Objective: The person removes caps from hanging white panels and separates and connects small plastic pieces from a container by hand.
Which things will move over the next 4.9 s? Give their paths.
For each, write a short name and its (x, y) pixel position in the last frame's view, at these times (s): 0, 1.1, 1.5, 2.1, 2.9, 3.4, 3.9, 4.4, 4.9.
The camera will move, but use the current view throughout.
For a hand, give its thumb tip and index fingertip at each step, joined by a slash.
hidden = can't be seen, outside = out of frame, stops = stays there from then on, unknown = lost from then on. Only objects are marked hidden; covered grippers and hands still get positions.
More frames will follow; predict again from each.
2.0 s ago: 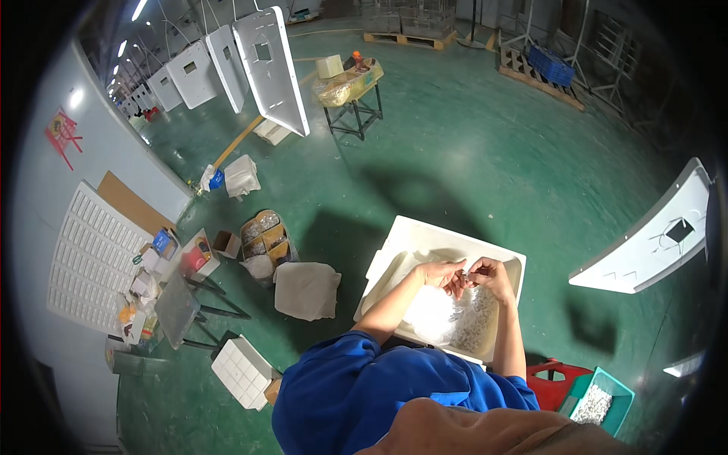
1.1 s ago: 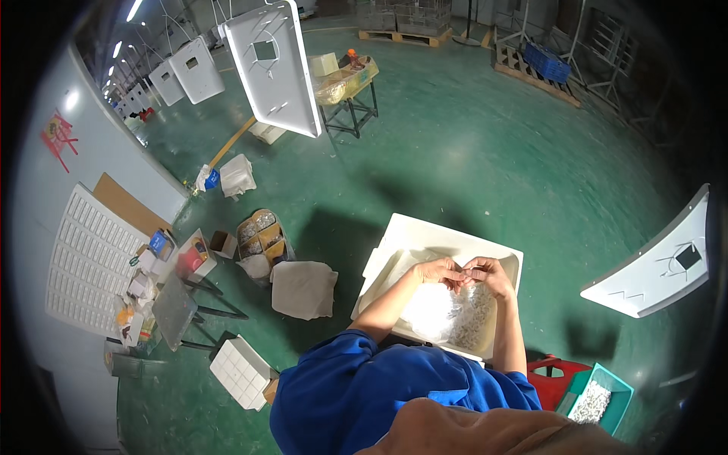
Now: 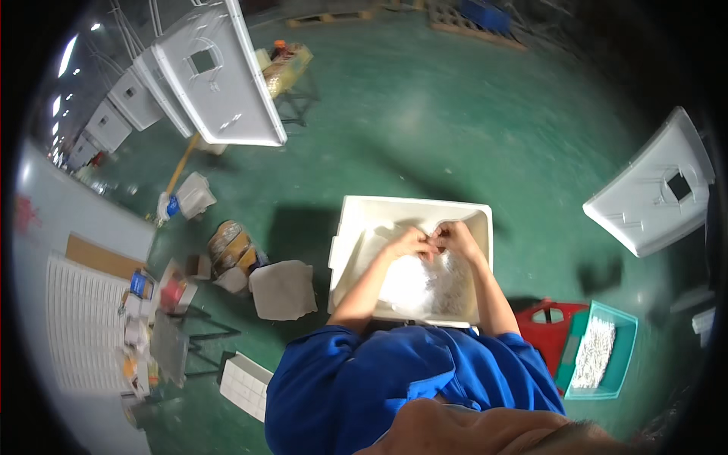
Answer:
small white plastic pieces: (431, 237) (426, 230) (430, 228) (430, 224) (428, 222) (426, 221) (428, 220) (427, 225) (426, 234)
left hand: (436, 250)/(434, 253) (428, 236)/(430, 238) (428, 235)/(430, 236) (431, 229)/(431, 228) (429, 226)/(430, 223) (427, 227)/(429, 221) (429, 229)/(429, 222) (423, 229)/(425, 222) (424, 238)/(426, 234)
right hand: (432, 241)/(435, 239) (431, 230)/(433, 231) (438, 219)/(433, 223) (434, 219)/(430, 222) (436, 214)/(430, 223) (431, 221)/(428, 224) (433, 221)/(430, 224) (427, 229)/(432, 226) (432, 236)/(435, 232)

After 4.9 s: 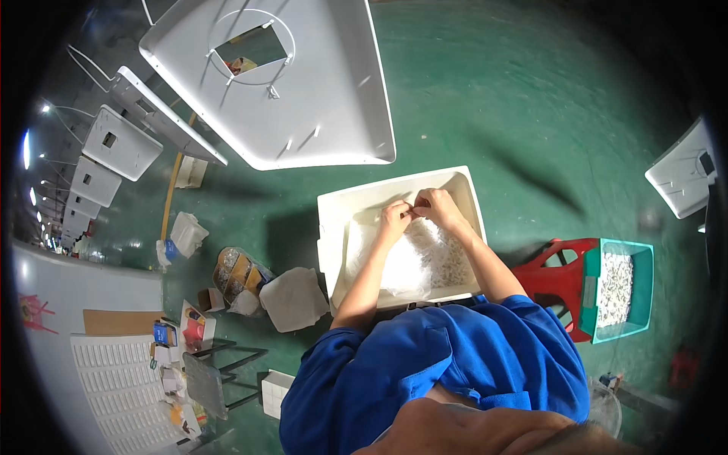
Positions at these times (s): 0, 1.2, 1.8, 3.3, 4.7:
left hand: (411, 214)/(411, 210) (411, 202)/(409, 199) (400, 200)/(401, 197) (399, 204)/(404, 203) (424, 212)/(419, 203)

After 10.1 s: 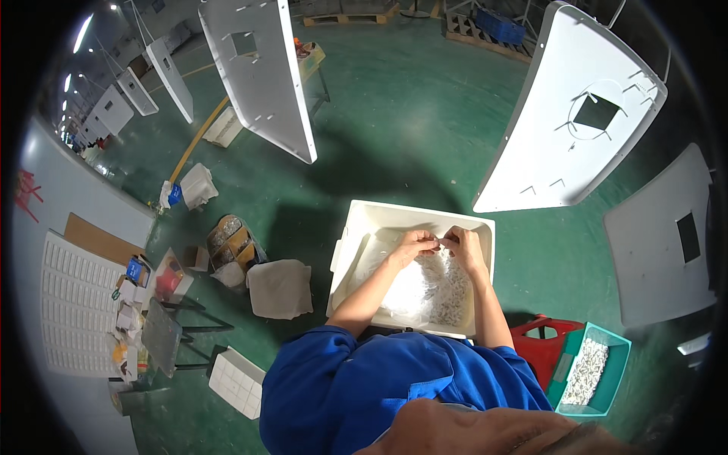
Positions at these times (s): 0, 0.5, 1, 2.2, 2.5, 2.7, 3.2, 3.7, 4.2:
right hand: (443, 241)/(447, 241) (441, 241)/(447, 241) (438, 241)/(443, 240) (432, 245)/(443, 246) (435, 244)/(443, 243) (436, 246)/(442, 243) (435, 241)/(446, 237) (435, 241)/(437, 232) (450, 224)/(442, 236)

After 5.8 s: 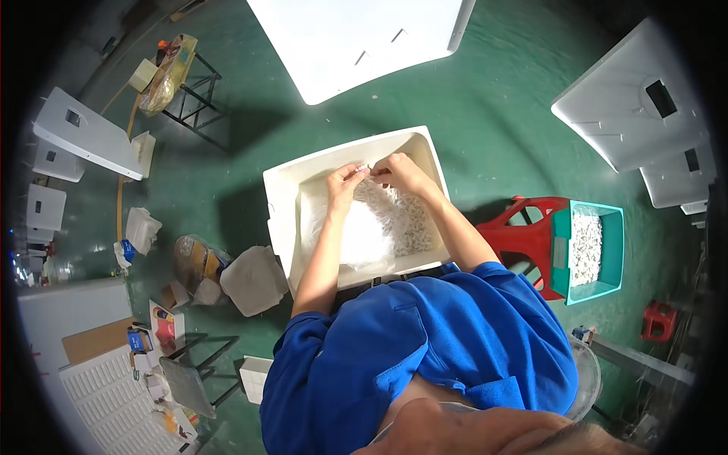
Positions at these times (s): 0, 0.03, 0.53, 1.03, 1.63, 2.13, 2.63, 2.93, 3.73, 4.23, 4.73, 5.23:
right hand: (379, 181)/(377, 177) (378, 179)/(376, 176) (376, 174)/(377, 177) (374, 166)/(372, 164) (374, 173)/(377, 169) (380, 173)/(379, 171) (376, 168)/(372, 160) (374, 156)/(370, 156) (367, 173)/(362, 173) (377, 146)/(363, 175) (366, 158)/(358, 185) (364, 165)/(362, 190)

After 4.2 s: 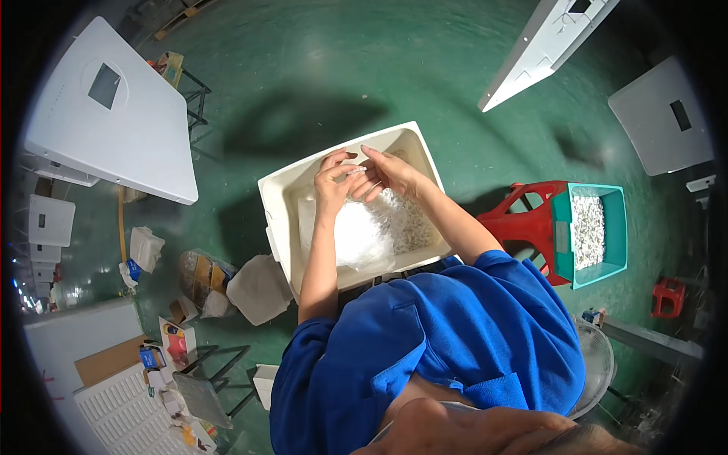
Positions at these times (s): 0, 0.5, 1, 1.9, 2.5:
right hand: (365, 146)/(354, 176) (355, 159)/(351, 186) (354, 166)/(355, 190) (362, 177)/(374, 169) (364, 178)/(366, 172)

